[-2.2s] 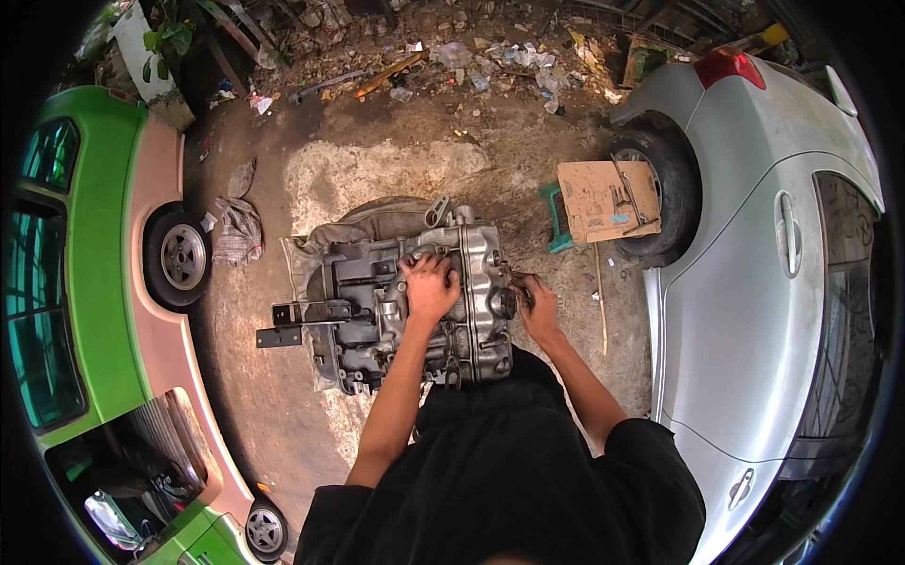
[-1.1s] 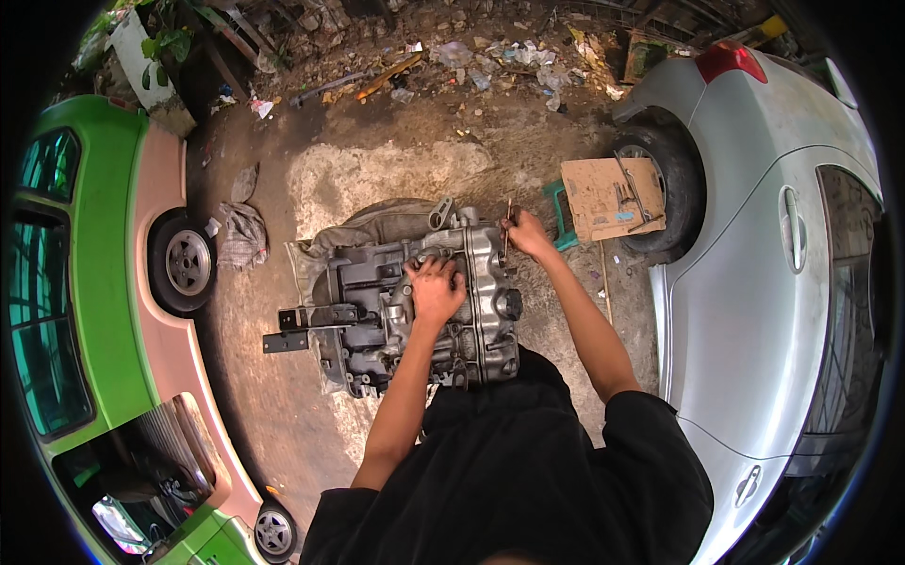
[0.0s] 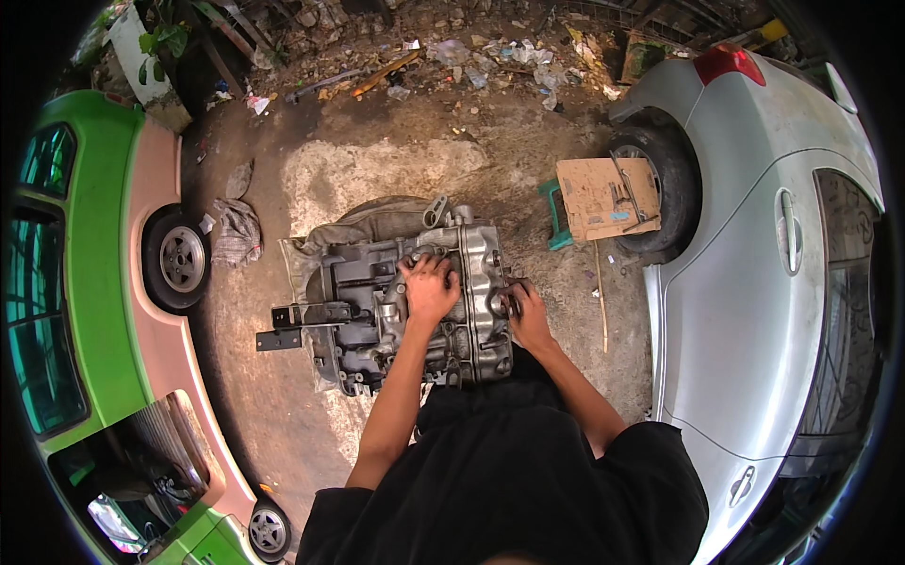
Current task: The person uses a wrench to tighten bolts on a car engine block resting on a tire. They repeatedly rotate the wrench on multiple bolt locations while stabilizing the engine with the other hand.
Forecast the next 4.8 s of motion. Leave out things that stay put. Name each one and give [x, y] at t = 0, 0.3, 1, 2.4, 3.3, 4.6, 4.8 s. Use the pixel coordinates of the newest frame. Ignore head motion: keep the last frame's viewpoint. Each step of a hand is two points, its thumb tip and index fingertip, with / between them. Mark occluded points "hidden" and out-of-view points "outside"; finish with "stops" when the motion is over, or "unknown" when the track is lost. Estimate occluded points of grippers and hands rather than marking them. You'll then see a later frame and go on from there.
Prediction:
metal wrench: [508, 285] [520, 274] [508, 226] [502, 275] [524, 238] [496, 267] [503, 284]
right hand: [509, 297]/[508, 286] [526, 274]/[526, 271] [505, 212]/[512, 217] [508, 301]/[503, 280] [533, 224]/[527, 232] [495, 278]/[496, 262] [510, 303]/[501, 284]

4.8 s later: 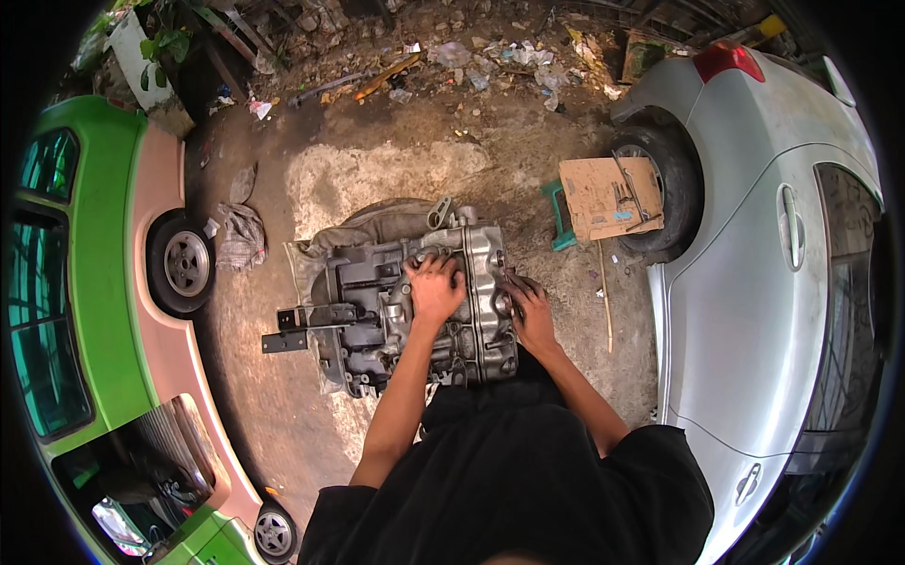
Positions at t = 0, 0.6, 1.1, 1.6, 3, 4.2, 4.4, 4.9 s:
metal wrench: [508, 284] [523, 266] [509, 232] [505, 230] [528, 249] [504, 283] [516, 282] [527, 253]
right hand: [514, 302]/[505, 284] [528, 266]/[525, 258] [505, 212]/[509, 223] [500, 213]/[507, 218] [537, 236]/[536, 248] [505, 288]/[506, 274] [517, 292]/[514, 280] [533, 240]/[528, 242]

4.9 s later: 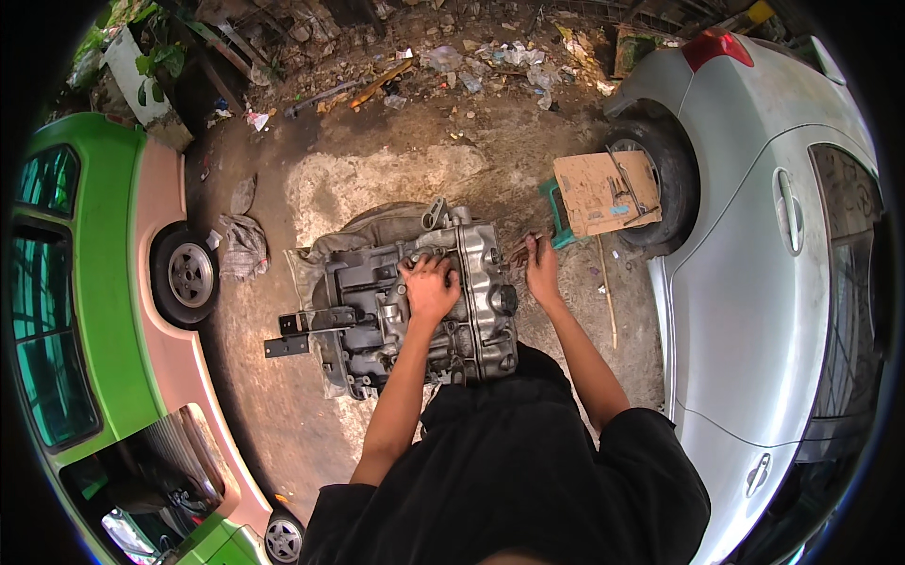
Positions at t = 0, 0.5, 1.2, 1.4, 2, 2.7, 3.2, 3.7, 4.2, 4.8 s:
metal wrench: [522, 250] [504, 229] [502, 230] [501, 231] [495, 246] [520, 271] [515, 235] [500, 228] [501, 234] [505, 281]
right hand: [527, 237]/[523, 240] [499, 213]/[504, 213] [495, 220]/[506, 230] [495, 218]/[506, 229] [494, 250]/[497, 243] [530, 269]/[527, 269] [518, 211]/[518, 233] [495, 207]/[508, 227] [496, 215]/[503, 229] [500, 286]/[504, 282]

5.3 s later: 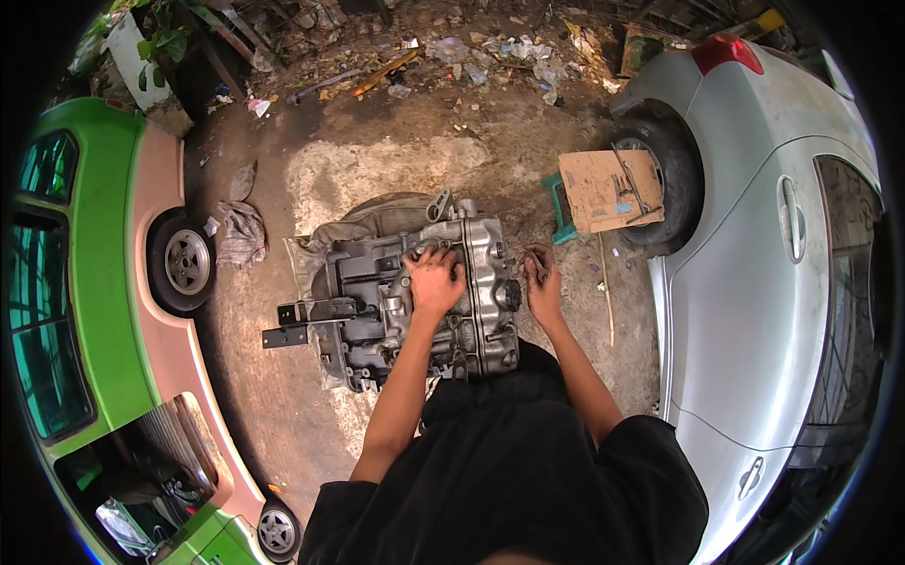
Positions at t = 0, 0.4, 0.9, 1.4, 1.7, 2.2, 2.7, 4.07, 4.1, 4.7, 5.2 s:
metal wrench: [525, 258] [529, 227] [509, 222] [508, 224] [505, 227] [499, 249] [517, 276] [499, 219] [500, 219] [519, 272] [522, 228]
left hand: [456, 265]/[452, 257] [457, 265]/[453, 256] [459, 266]/[453, 257] [458, 266]/[454, 256] [456, 265]/[452, 257] [457, 266]/[451, 255] [456, 266]/[451, 256] [457, 266]/[452, 256] [458, 266]/[452, 256] [461, 269]/[457, 243] [461, 266]/[461, 235]
right hand: [528, 255]/[528, 253] [532, 206]/[526, 228] [504, 205]/[509, 218] [501, 213]/[507, 221] [499, 213]/[506, 220] [494, 247]/[501, 246] [519, 275]/[518, 272] [496, 216]/[506, 213] [496, 219]/[506, 215] [524, 277]/[525, 271] [527, 204]/[527, 217]

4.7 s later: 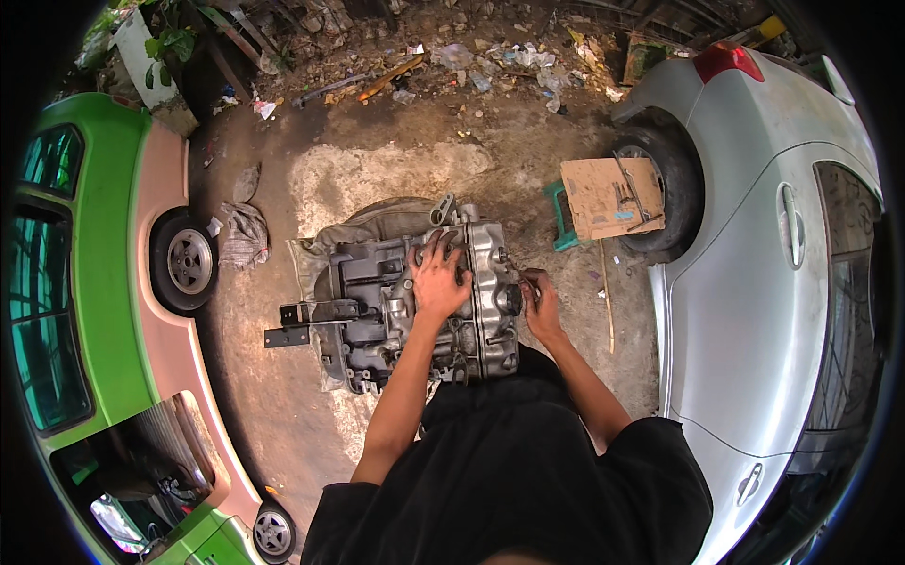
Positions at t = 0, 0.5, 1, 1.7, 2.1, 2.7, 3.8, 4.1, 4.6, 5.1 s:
metal wrench: [520, 277] [523, 233] [512, 226] [506, 227] [504, 263] [529, 261] [508, 230] [507, 231] [511, 281] [529, 258]
right hand: [525, 281]/[526, 276] [529, 210]/[529, 223] [507, 206]/[525, 218] [499, 213]/[512, 225] [503, 269]/[513, 256] [540, 253]/[536, 259] [500, 211]/[507, 230] [499, 213]/[507, 224] [506, 287]/[515, 277] [533, 254]/[532, 256]

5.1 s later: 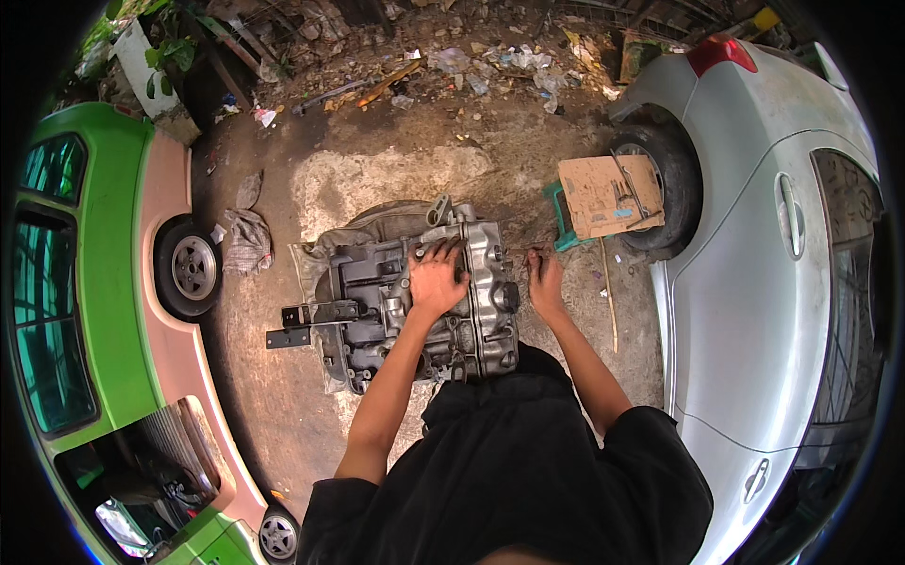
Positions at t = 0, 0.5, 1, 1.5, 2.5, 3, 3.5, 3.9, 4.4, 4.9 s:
metal wrench: [526, 256] [515, 227] [506, 226] [507, 229] [510, 279] [524, 238] [505, 226] [501, 222] [512, 276] [530, 247]
right hand: [530, 252]/[529, 254] [514, 201]/[519, 221] [498, 208]/[513, 223] [500, 215]/[510, 226] [515, 292]/[517, 282] [533, 217]/[532, 234] [499, 204]/[507, 219] [495, 210]/[505, 222] [513, 289]/[513, 282] [535, 234]/[533, 242]

